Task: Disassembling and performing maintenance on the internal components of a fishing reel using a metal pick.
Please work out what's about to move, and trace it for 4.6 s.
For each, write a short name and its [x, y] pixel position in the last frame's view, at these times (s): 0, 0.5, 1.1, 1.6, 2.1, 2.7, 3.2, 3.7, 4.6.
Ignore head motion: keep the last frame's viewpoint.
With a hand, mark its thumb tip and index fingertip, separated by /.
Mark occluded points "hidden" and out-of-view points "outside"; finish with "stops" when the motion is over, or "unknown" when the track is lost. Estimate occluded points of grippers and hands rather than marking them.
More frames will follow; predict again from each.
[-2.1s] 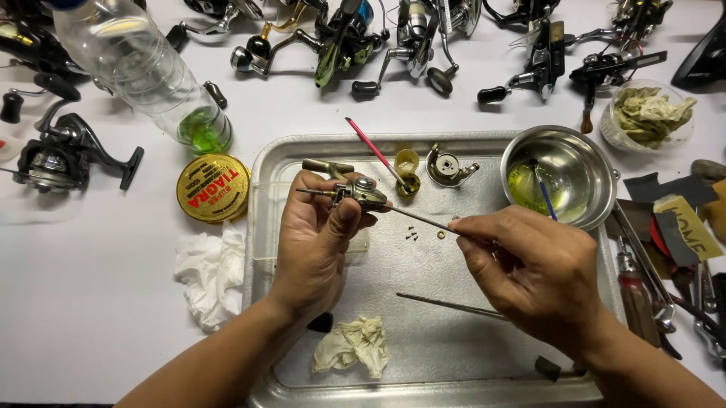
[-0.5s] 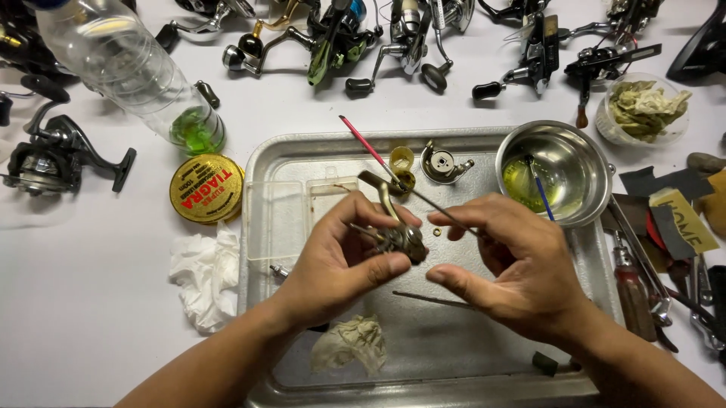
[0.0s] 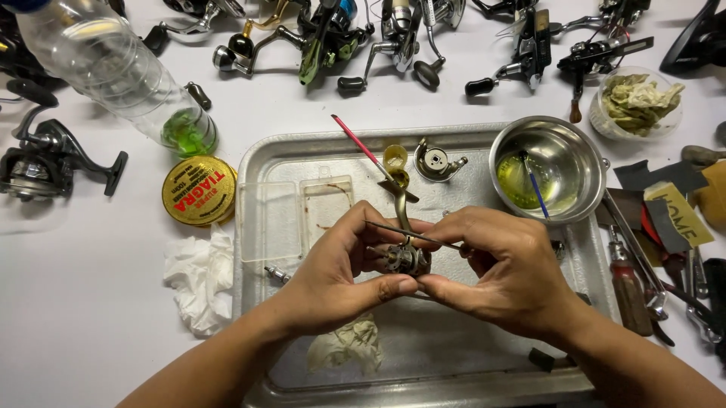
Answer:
fishing reel body with gold stem: [404, 256] [408, 258] [395, 238] [384, 229] [313, 191] [325, 197] [324, 197] [330, 207] [342, 216]
thin metal pick: [415, 236] [464, 210] [460, 179] [456, 179] [446, 185] [432, 195] [423, 222] [352, 281] hidden
reel side cover with black interior: [421, 262] [442, 239] [456, 231] [453, 229] [445, 233] [446, 245] [426, 265] [376, 285] [345, 271]
left hand: [413, 287]/[396, 248] [406, 283]/[398, 241] [381, 252]/[372, 229] [357, 233]/[371, 215] [276, 185]/[301, 181] [284, 185]/[317, 183] [289, 185]/[315, 185] [300, 196]/[315, 192] [311, 204]/[331, 200]
right hand: [414, 281]/[420, 239] [439, 265]/[441, 226] [479, 239]/[450, 215] [475, 236]/[448, 213] [467, 240]/[440, 218] [468, 239]/[437, 234] [436, 280]/[422, 254] [389, 293]/[368, 275] [366, 276]/[354, 274]

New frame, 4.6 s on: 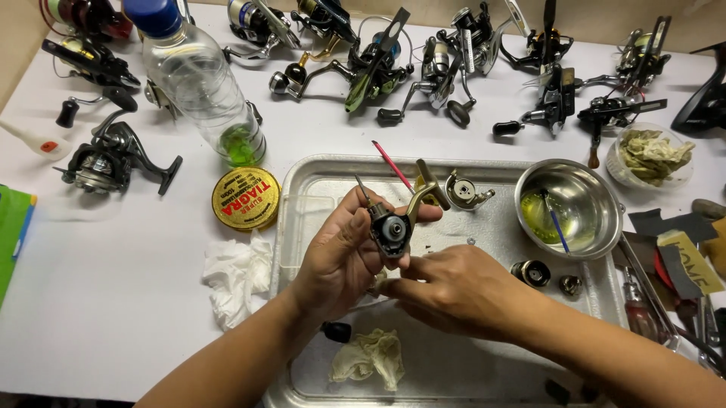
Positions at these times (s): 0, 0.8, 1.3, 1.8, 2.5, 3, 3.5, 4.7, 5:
fishing reel body with gold stem: [392, 230] [431, 243] [441, 254] [447, 279] [446, 286] [446, 289] [445, 288] [447, 293] [449, 294]
thin metal pick: hidden [505, 226] [506, 242] [522, 236] [483, 268] [480, 278] [480, 279] [474, 285] [464, 277]
left hand: [368, 216]/[382, 216] [412, 256]/[408, 233] [426, 274]/[414, 247] [446, 318]/[433, 269] [454, 322]/[432, 277] [455, 323]/[434, 280] [455, 318]/[435, 279] [454, 321]/[438, 283] [455, 321]/[436, 285]
right hand: [399, 290]/[389, 287] [493, 265]/[492, 258] [492, 281]/[491, 270] [519, 263]/[502, 249] [461, 290]/[462, 282] [460, 295]/[463, 280] [464, 293]/[466, 281] [459, 307]/[460, 282] [462, 309]/[461, 288]

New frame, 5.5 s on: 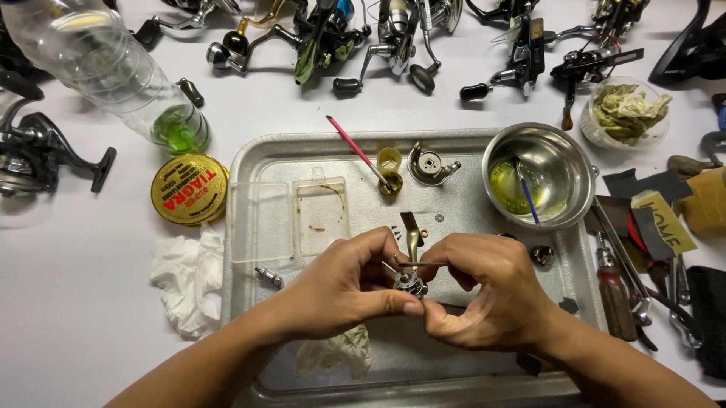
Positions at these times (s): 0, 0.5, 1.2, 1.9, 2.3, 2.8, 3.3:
fishing reel body with gold stem: [411, 282] [409, 279] [402, 254] [410, 285] [410, 284] [410, 284] [381, 236]
thin metal pick: [424, 264] [433, 258] [498, 214] [500, 209] [501, 208] [499, 208] hidden
left hand: [419, 310]/[392, 278] [414, 311]/[404, 273] [376, 246]/[390, 242] [382, 265]/[401, 270] [381, 266]/[396, 271] [385, 265]/[400, 271] [352, 216]/[373, 220]
right hand: [426, 301]/[422, 277] [423, 294]/[422, 270] [463, 242]/[463, 221] [462, 252]/[453, 220] [461, 253]/[455, 223] [459, 254]/[453, 223] [492, 234]/[482, 221]

